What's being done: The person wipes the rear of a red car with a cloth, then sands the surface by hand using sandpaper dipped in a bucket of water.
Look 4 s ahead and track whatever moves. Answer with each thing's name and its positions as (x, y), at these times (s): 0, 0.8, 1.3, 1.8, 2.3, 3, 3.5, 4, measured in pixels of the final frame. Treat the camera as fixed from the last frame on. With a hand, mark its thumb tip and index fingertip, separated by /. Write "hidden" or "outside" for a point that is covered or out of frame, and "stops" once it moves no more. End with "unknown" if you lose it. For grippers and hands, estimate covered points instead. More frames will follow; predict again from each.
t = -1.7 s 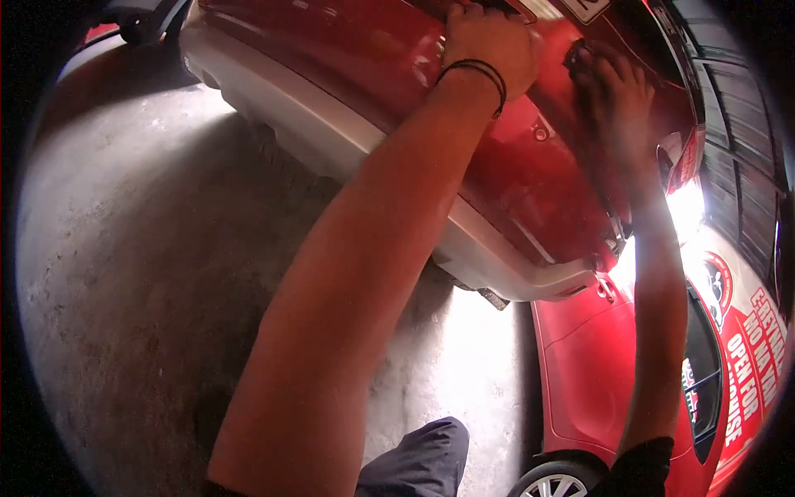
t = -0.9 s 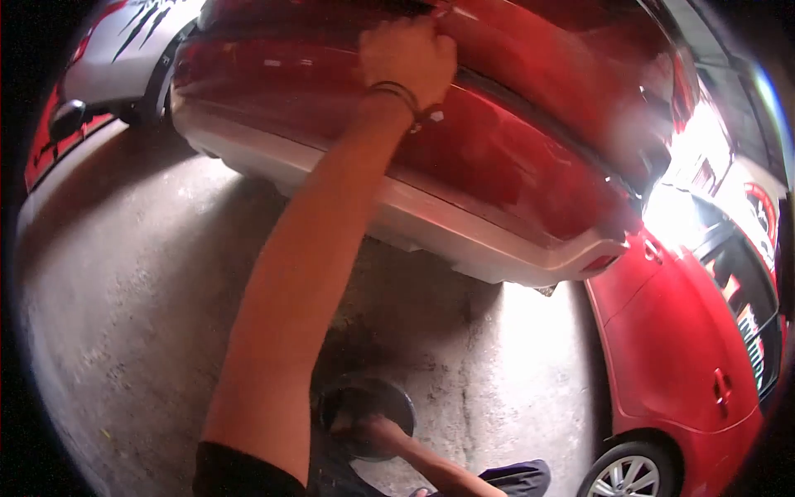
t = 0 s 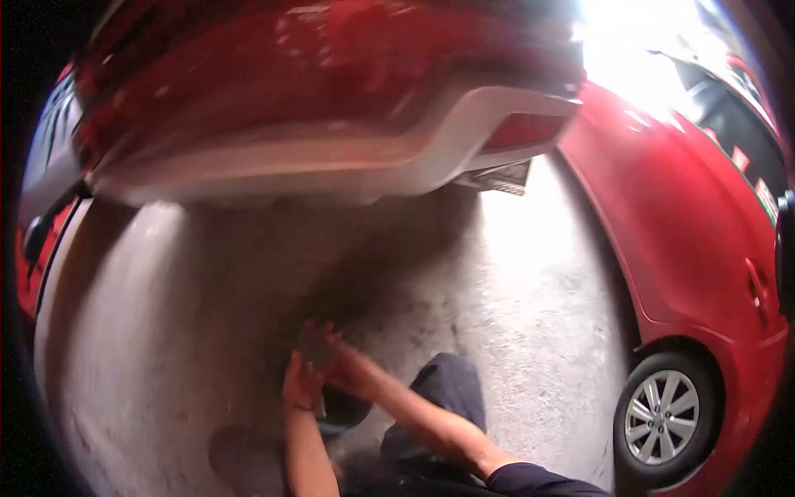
dark sandpaper pad: (317, 347) hidden hidden (321, 387) hidden outside outside outside
left hand: (297, 352)/(313, 327) (334, 392)/(334, 381) (339, 417)/(348, 408) (322, 397)/(328, 383) unknown
right hand: (334, 334)/(314, 339) (344, 354)/(348, 339) (334, 348)/(343, 344) (331, 352)/(344, 348) (339, 362)/(350, 350) stops

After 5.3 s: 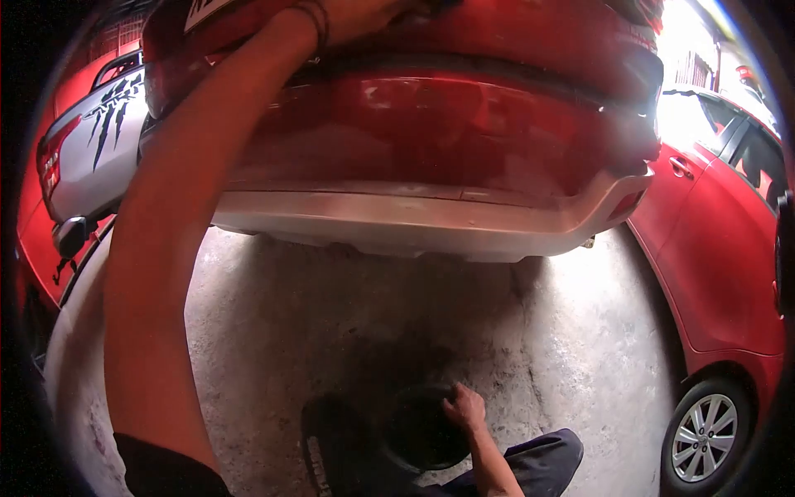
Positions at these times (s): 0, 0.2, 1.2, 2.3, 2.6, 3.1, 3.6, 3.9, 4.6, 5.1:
dark sandpaper pad: (429, 6) (510, 12) (487, 12) (481, 0) hidden hidden hidden hidden hidden hidden
left hand: outside outside/(534, 4) outside/(526, 7) outside outside (540, 12)/outside unknown

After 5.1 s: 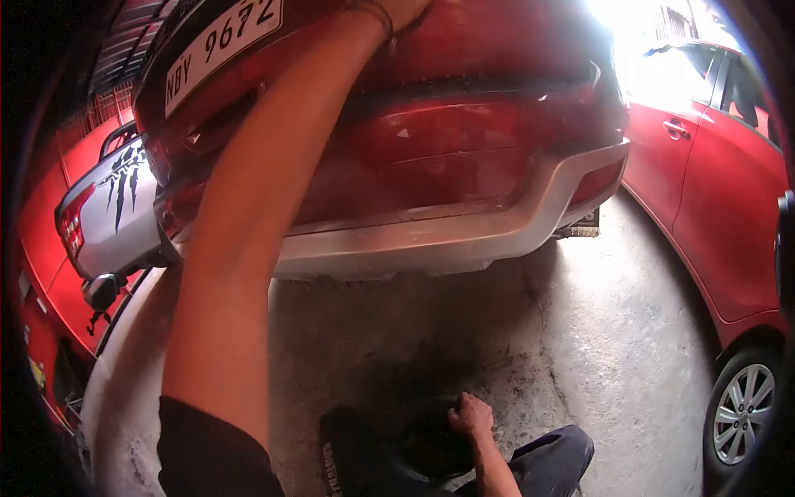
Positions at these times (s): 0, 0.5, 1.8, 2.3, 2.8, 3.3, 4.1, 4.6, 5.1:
dark sandpaper pad: hidden (437, 18) (449, 20) (385, 21) hidden hidden (345, 41) (365, 33) (416, 5)
left hand: outside (444, 22)/outside (447, 18)/(468, 3) (391, 25)/(408, 5) (432, 438)/(437, 427) (436, 442)/(436, 431) (359, 39)/(375, 19) (369, 33)/(390, 11) (410, 5)/outside

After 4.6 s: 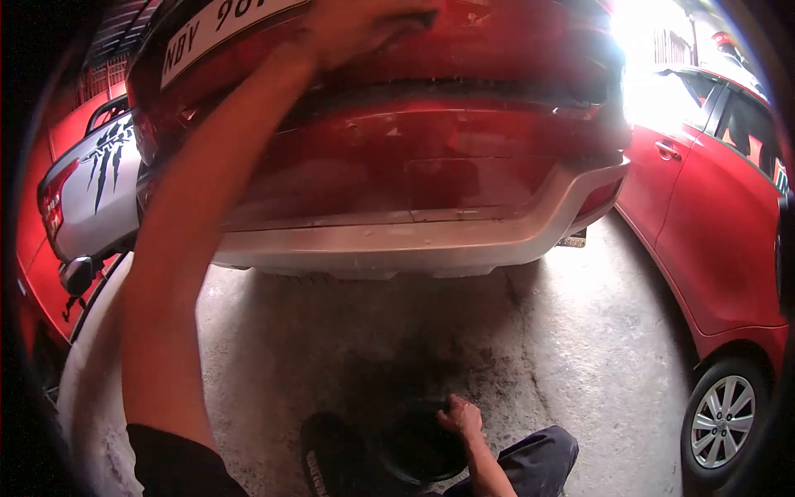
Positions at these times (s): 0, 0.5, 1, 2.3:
dark sandpaper pad: (412, 21) (470, 4) hidden outside
left hand: (416, 22)/(443, 4) (465, 2)/outside outside outside

